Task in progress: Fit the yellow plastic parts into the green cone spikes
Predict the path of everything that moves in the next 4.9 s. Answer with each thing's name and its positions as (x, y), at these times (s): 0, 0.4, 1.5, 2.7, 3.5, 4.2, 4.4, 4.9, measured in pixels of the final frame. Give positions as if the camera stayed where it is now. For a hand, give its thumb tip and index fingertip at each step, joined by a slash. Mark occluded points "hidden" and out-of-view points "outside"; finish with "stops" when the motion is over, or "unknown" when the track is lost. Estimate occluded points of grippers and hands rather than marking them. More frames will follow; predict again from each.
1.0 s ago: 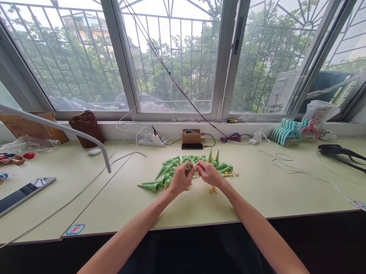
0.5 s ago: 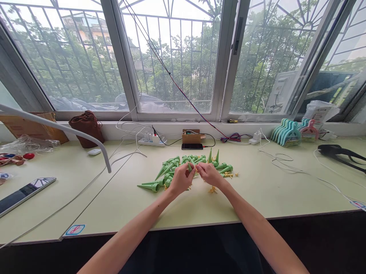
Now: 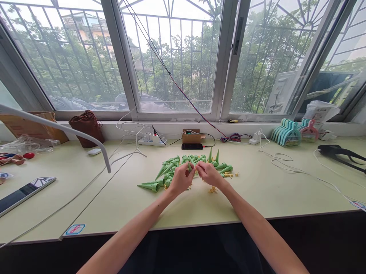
green plastic cone spike: (190, 167) (191, 167) (190, 166) (189, 166) (190, 167) (193, 166) (194, 165) (211, 156)
left hand: (196, 169)/(194, 171) (196, 170)/(194, 173) (195, 169)/(193, 171) (195, 168)/(192, 170) (195, 169)/(193, 171) (195, 176)/(195, 164) stops
right hand: (197, 166)/(199, 173) (196, 166)/(201, 174) (197, 166)/(199, 172) (196, 167)/(198, 171) (197, 165)/(201, 171) (193, 172)/(196, 172) (194, 170)/(199, 174) (209, 157)/(210, 160)

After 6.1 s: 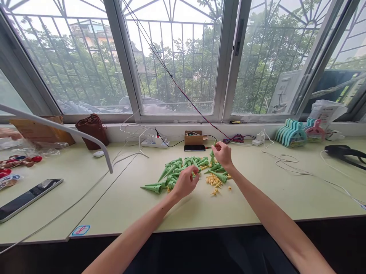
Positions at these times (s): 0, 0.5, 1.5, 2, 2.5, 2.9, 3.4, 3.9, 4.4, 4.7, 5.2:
green plastic cone spike: hidden hidden hidden hidden (196, 164) (195, 159) (190, 160) (185, 162) (182, 160) (184, 160) (189, 161)
left hand: (198, 175)/(199, 174) (198, 175)/(198, 175) (190, 169)/(192, 168) (194, 170)/(194, 168) (195, 171)/(195, 169) (196, 169)/(195, 170) (193, 165)/(191, 165) (192, 163)/(190, 169) (189, 162)/(188, 167) (191, 163)/(188, 167) (195, 166)/(192, 168)
right hand: (212, 145)/(215, 149) (211, 148)/(214, 151) (195, 161)/(196, 162) (195, 167)/(198, 166) (197, 166)/(198, 167) (198, 161)/(198, 161) (193, 164)/(193, 164) (191, 168)/(191, 165) (198, 162)/(197, 164) (198, 167)/(195, 167) (199, 171)/(194, 169)

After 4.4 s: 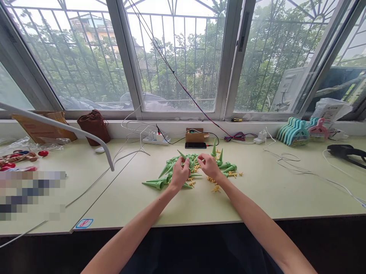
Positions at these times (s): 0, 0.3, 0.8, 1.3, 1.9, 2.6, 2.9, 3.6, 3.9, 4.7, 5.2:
green plastic cone spike: (183, 157) (185, 157) (190, 159) (191, 160) (191, 160) (191, 159) (187, 160) stops
left hand: (190, 159)/(189, 164) (192, 160)/(189, 164) (195, 164)/(193, 165) (196, 165)/(194, 165) (197, 166)/(194, 165) (196, 165)/(192, 164) (192, 163)/(191, 163) stops
right hand: (198, 159)/(198, 161) (198, 165)/(196, 165) (199, 168)/(195, 167) (199, 168)/(198, 169) (198, 167)/(198, 169) (197, 161)/(198, 164) (196, 158)/(196, 161) (192, 161)/(192, 160) (193, 161)/(190, 161) (194, 160)/(192, 164) (194, 160)/(193, 164)

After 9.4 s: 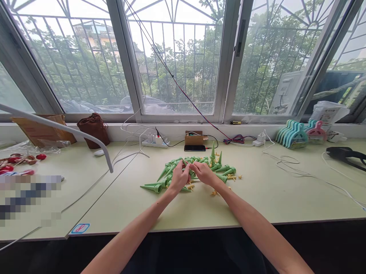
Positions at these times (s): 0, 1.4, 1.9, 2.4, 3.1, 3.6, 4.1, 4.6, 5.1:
left hand: (191, 164)/(189, 167) (193, 170)/(189, 168) stops

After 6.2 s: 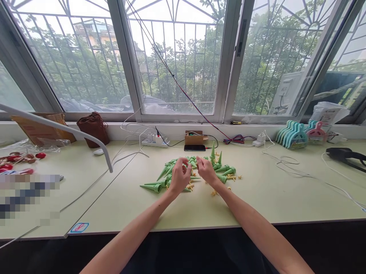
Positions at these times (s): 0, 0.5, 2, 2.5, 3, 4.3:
left hand: (191, 165)/(190, 163) (193, 165)/(190, 163) (187, 159)/(189, 164) (191, 161)/(191, 166) (194, 164)/(193, 164) (197, 172)/(198, 165)

